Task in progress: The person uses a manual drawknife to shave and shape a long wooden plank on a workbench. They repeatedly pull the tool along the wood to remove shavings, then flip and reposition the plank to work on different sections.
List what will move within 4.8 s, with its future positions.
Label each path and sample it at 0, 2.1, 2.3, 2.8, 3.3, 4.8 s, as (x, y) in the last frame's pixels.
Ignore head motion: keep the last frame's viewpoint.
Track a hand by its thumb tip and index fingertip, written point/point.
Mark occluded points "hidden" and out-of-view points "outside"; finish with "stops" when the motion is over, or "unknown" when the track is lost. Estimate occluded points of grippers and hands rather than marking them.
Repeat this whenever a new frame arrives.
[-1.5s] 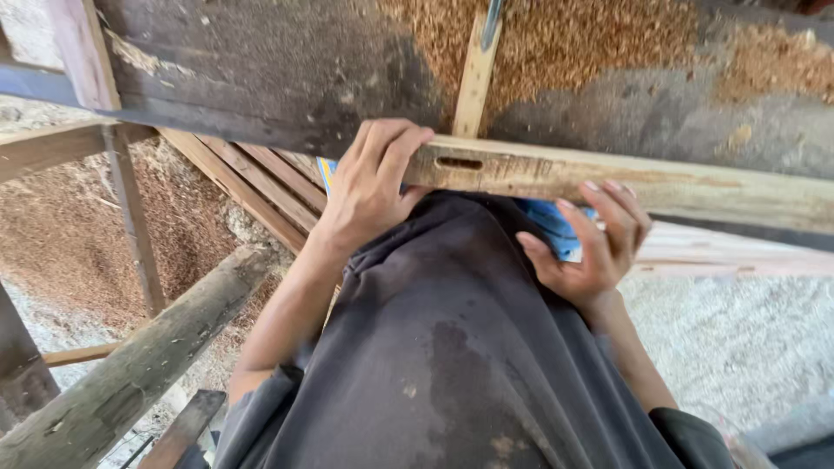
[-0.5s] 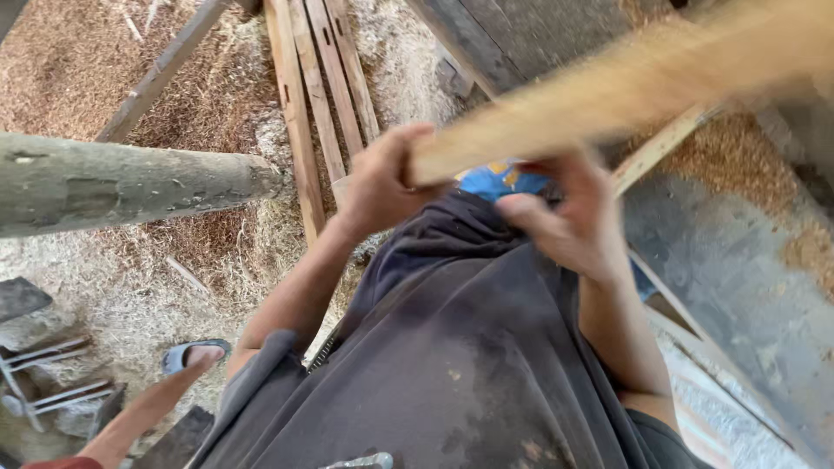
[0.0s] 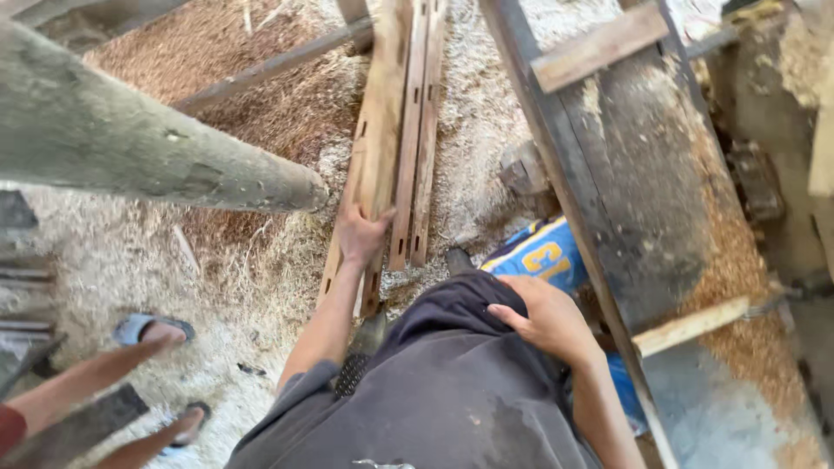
wooden plank with cut slots: (382, 124) (389, 139) stops
pencil-marked wooden plank with a dark knot: hidden hidden outside (346, 69) (391, 125) (623, 272)
left hand: (412, 188)/(361, 176) outside outside (551, 160)/(571, 138) (321, 139)/(303, 112) outside
right hand: (494, 310)/(503, 279) (490, 236)/(494, 224) (487, 240)/(490, 228) (633, 201)/(552, 153) (550, 237)/(541, 212) outside

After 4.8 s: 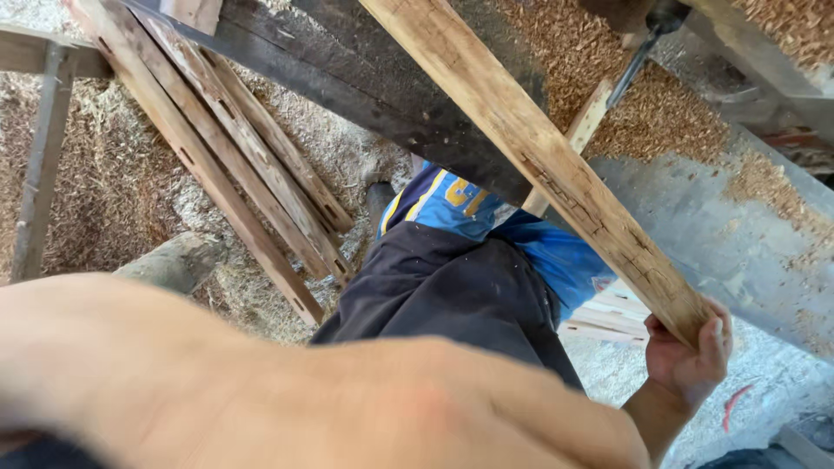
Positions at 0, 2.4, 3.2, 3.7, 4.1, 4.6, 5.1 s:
pencil-marked wooden plank with a dark knot: (502, 117) (508, 154) (543, 158) (550, 136) (554, 131) (555, 130) (560, 121)
left hand: outside (470, 163)/(458, 86) (522, 159)/(524, 104) (517, 110)/(525, 80) (526, 100)/(524, 77) (532, 97)/(530, 72) (533, 88)/(532, 67)
right hand: (724, 320)/(700, 300) (770, 295)/(818, 293) (588, 200)/(630, 175) (593, 185)/(630, 167) (599, 180)/(631, 165) (603, 182)/(632, 165) (604, 169)/(637, 156)

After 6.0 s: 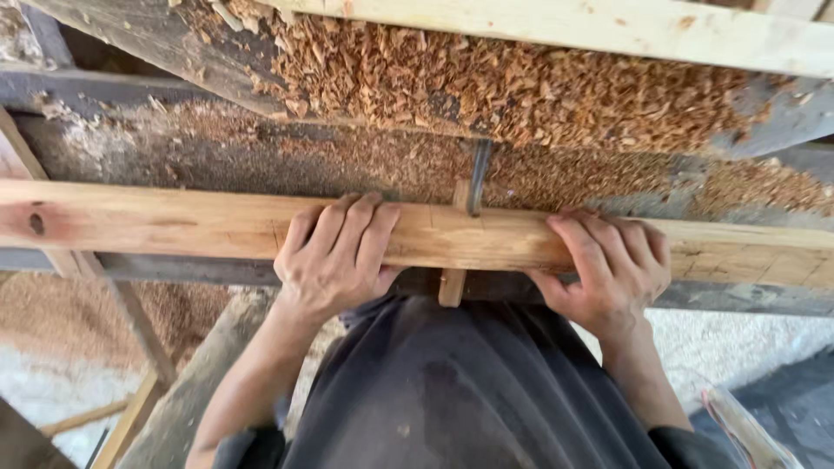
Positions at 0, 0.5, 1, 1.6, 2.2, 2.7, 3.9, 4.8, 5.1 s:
pencil-marked wooden plank with a dark knot: (437, 236) (443, 237) (449, 229) (451, 213) (459, 238) (461, 233) (461, 240) (453, 239) (430, 210)
left hand: (396, 236)/(383, 197) (388, 234)/(390, 199) (390, 224)/(394, 191) (388, 209)/(392, 181) (404, 240)/(404, 208) (409, 228)/(404, 198) (420, 248)/(413, 207) (435, 245)/(419, 206) (425, 206)/(420, 184)
right hand: (528, 251)/(558, 221) (529, 252)/(559, 228) (538, 244)/(565, 220) (542, 231)/(579, 188) (544, 248)/(573, 221) (549, 245)/(576, 223) (557, 243)/(580, 216) (570, 247)/(599, 208) (549, 211)/(570, 172)

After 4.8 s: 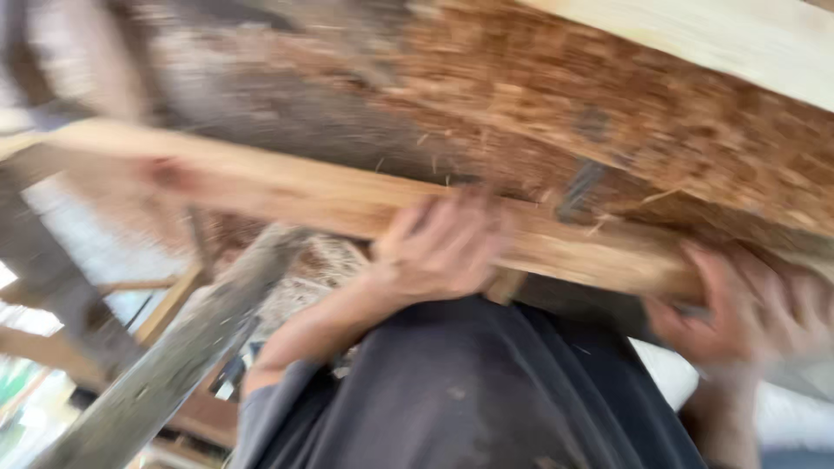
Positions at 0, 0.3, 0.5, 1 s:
pencil-marked wooden plank with a dark knot: (521, 240) (505, 201) (508, 193) (549, 221)
left hand: (505, 248)/(501, 203) (509, 206)/(511, 182) (505, 207)/(519, 178) (520, 225)/(502, 178)
right hand: (645, 279)/(695, 248) (631, 231)/(673, 197) (617, 229)/(666, 187) (660, 243)/(717, 199)

